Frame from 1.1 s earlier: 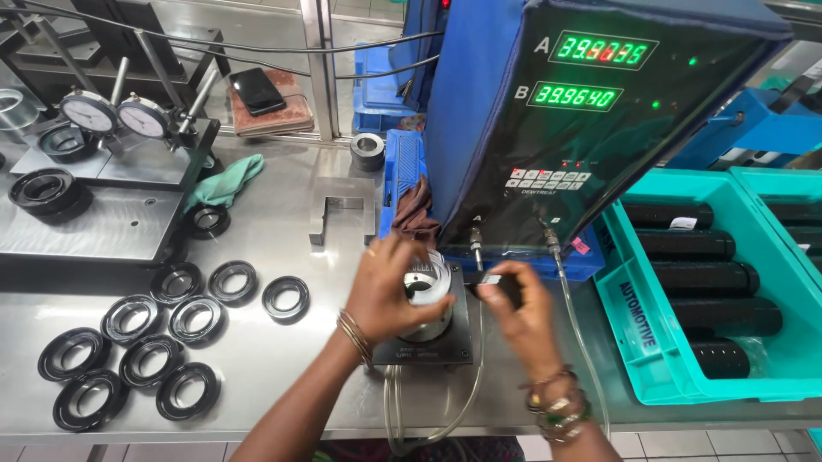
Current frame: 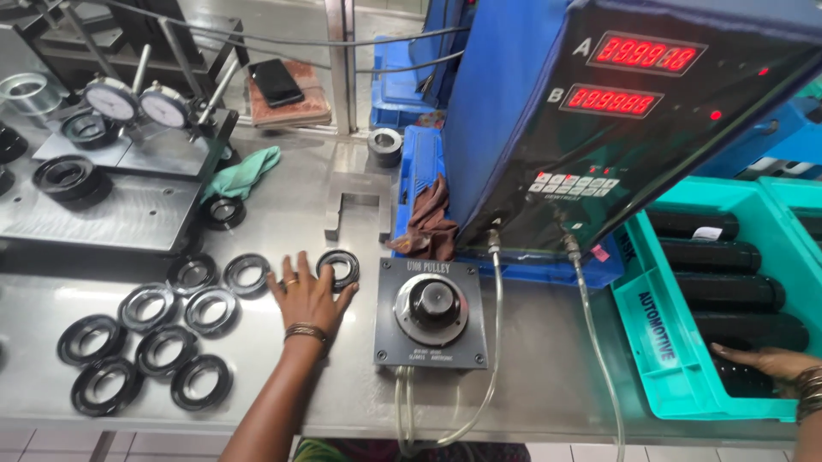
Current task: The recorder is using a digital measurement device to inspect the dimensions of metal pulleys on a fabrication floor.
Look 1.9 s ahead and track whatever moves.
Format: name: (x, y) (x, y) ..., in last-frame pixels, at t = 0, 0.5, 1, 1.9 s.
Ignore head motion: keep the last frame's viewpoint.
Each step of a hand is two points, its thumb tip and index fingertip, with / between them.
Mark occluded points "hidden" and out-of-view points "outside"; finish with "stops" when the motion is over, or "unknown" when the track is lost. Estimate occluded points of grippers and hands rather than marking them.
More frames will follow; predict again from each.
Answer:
black metal pulley: (338, 268) (265, 304) (191, 288) (165, 277)
black metal pulley: (434, 302) (434, 302) (434, 302) (359, 217)
black metal pulley: hidden hidden (687, 322) (446, 295)
black metal pulley: (298, 289) hidden hidden (152, 322)
black metal pulley: (247, 275) (223, 278) hidden hidden
black metal pulley: (211, 311) (186, 317) (108, 306) (107, 301)
black metal pulley: (148, 307) (148, 307) (65, 300) (49, 299)
black metal pulley: (191, 273) (191, 273) (115, 266) (100, 268)
left hand: (356, 286)/(328, 272) (291, 321)/(259, 303) (217, 300)/(184, 282) (392, 234)/(351, 217)

